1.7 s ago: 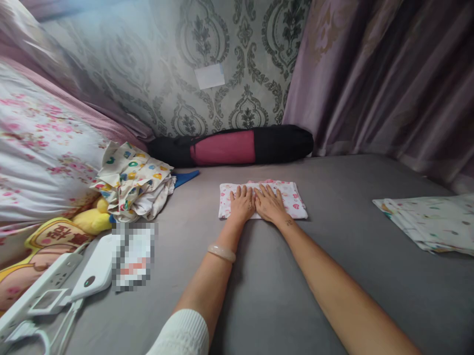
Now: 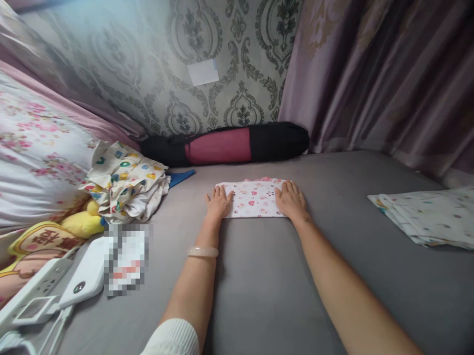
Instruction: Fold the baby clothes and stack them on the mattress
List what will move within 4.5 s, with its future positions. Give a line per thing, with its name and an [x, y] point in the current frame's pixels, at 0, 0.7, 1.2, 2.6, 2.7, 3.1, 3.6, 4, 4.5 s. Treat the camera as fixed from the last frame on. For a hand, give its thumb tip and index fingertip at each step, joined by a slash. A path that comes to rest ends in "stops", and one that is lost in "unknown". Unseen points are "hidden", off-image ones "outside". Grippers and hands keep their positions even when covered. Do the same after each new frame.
right hand: [278, 190]/[285, 183] [272, 191]/[276, 183] [260, 193]/[262, 184] [240, 192]/[245, 184] [236, 192]/[239, 183] [228, 195]/[231, 186] [216, 193]/[219, 185] [214, 195]/[216, 186] [225, 196]/[228, 187]

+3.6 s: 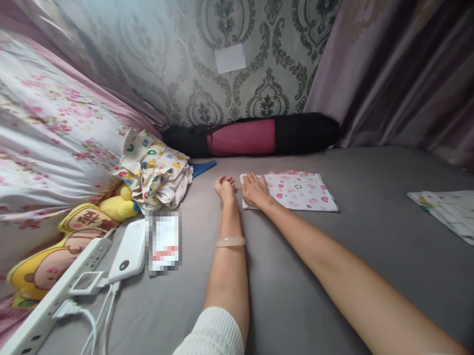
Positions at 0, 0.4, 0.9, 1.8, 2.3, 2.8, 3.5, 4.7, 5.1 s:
left hand: [229, 183]/[225, 175] [229, 183]/[223, 177] [232, 183]/[227, 176] [261, 186]/[263, 182] [269, 187]/[266, 184] [269, 188]/[266, 185] [269, 187]/[267, 185] [260, 179]/[263, 175] [259, 183]/[261, 180]
right hand: [242, 185]/[244, 177] [240, 187]/[240, 178] [251, 187]/[253, 179] [271, 185]/[272, 177] [287, 186]/[288, 179] [297, 184]/[297, 176] [304, 183]/[306, 176] [310, 179]/[307, 174] [309, 179]/[309, 174]

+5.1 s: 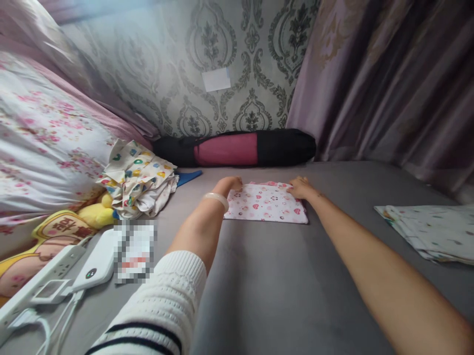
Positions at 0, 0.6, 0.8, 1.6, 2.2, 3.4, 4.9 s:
white baby garment with pink print: [264, 202] [263, 198] [264, 190] [268, 228] [266, 227] [264, 223] [264, 223]
left hand: [240, 193]/[242, 190] [233, 184]/[235, 181] [232, 177]/[234, 174] [220, 236]/[236, 230] [211, 239]/[233, 228] [265, 217]/[264, 205] [259, 215]/[253, 203]
right hand: [287, 190]/[288, 186] [298, 182]/[296, 180] [306, 174]/[303, 171] [319, 241]/[304, 235] [320, 252]/[301, 243] [269, 218]/[264, 206] [271, 219]/[269, 207]

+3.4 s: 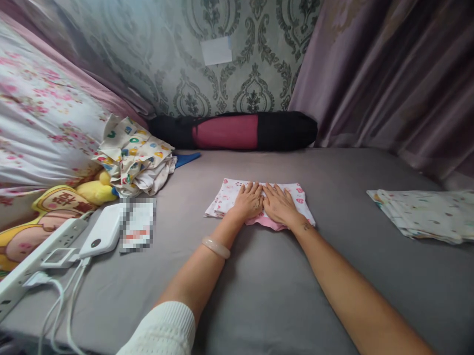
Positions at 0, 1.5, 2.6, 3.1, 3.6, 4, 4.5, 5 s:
left hand: [262, 197]/[262, 187] [257, 195]/[251, 184] [257, 194]/[252, 185] [249, 191]/[242, 184] [246, 190]/[240, 184] [246, 190]/[240, 185] [243, 189]/[237, 184] [234, 190]/[231, 186]
right hand: [266, 199]/[262, 188] [268, 199]/[267, 188] [266, 197]/[265, 187] [271, 196]/[271, 187] [277, 195]/[277, 186] [279, 194]/[278, 186] [284, 194]/[285, 186] [288, 194]/[292, 188]

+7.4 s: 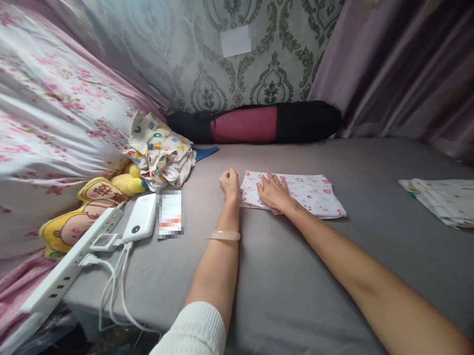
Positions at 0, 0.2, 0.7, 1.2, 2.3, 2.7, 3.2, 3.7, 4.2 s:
left hand: [232, 172]/[237, 178] [231, 172]/[236, 176] [230, 172]/[235, 176] [226, 171]/[232, 174] [252, 173]/[254, 180] [253, 176]/[255, 176] [273, 185]/[268, 182] [277, 187]/[272, 184] [269, 186]/[263, 180]
right hand: [259, 184]/[261, 178] [249, 182]/[251, 174] [247, 183]/[249, 175] [241, 182]/[243, 175] [275, 185]/[275, 177] [276, 185]/[275, 177] [286, 189]/[285, 179] [304, 188]/[303, 180] [311, 186]/[312, 179]

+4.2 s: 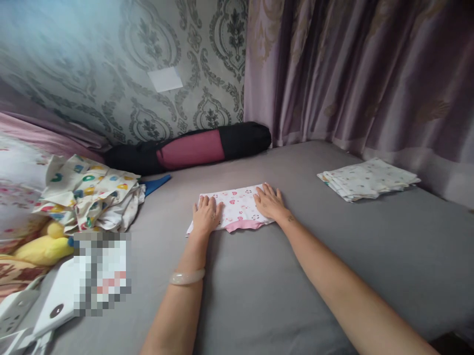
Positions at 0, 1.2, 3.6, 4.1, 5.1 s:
white baby garment with pink print: [236, 208] [238, 208] [380, 159] [379, 164] hidden
left hand: [221, 204]/[216, 199] [204, 208]/[201, 216] [342, 165]/[340, 171] [343, 174]/[340, 178] [271, 195]/[266, 197]
right hand: [256, 195]/[257, 187] [267, 198]/[269, 199] [403, 144]/[406, 139] [397, 153]/[405, 146] unknown

